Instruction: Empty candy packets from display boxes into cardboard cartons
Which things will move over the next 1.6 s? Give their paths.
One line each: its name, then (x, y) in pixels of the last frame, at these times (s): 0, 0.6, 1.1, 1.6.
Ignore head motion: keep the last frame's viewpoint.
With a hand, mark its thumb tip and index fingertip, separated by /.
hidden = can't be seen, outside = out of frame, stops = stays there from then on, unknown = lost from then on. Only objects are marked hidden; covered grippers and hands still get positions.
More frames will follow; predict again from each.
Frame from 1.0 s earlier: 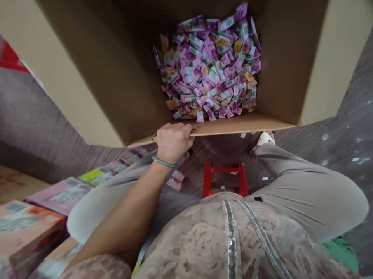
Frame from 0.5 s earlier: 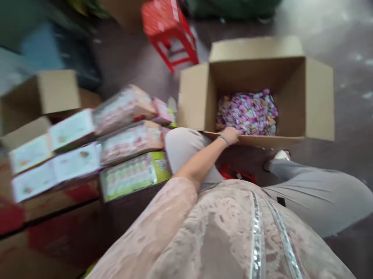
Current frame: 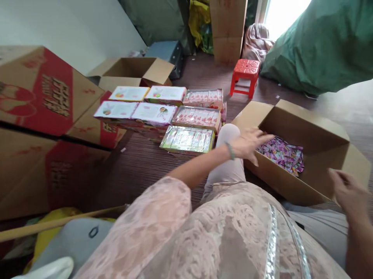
left hand: (256, 163)/(272, 137) (187, 154)/(193, 131) (184, 149)/(188, 131) (190, 147)/(190, 126)
right hand: (325, 171)/(320, 166) (271, 168)/(273, 169) (269, 168)/(270, 168) (269, 162)/(270, 162)

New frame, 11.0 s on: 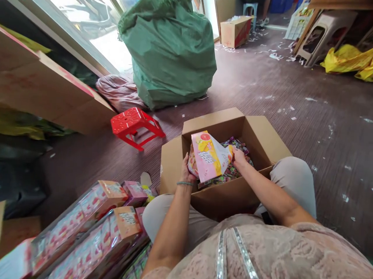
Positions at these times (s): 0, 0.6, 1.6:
pink and yellow grapefruit candy display box: (209, 157) (204, 141) (213, 141)
left hand: (192, 154)/(198, 151) (187, 142)/(198, 138) (181, 133)/(191, 132)
right hand: (229, 140)/(232, 148) (219, 152)/(230, 141) (232, 152)/(234, 141)

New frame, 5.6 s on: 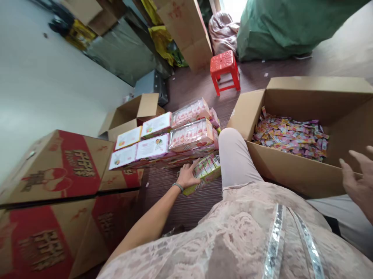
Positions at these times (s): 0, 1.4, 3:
lime green candy display box: (202, 172) (282, 134) (289, 106)
left hand: (198, 181)/(197, 160) (278, 138)/(280, 135) (270, 101)/(275, 102)
right hand: (340, 161)/(347, 145) (278, 152)/(278, 139) unknown

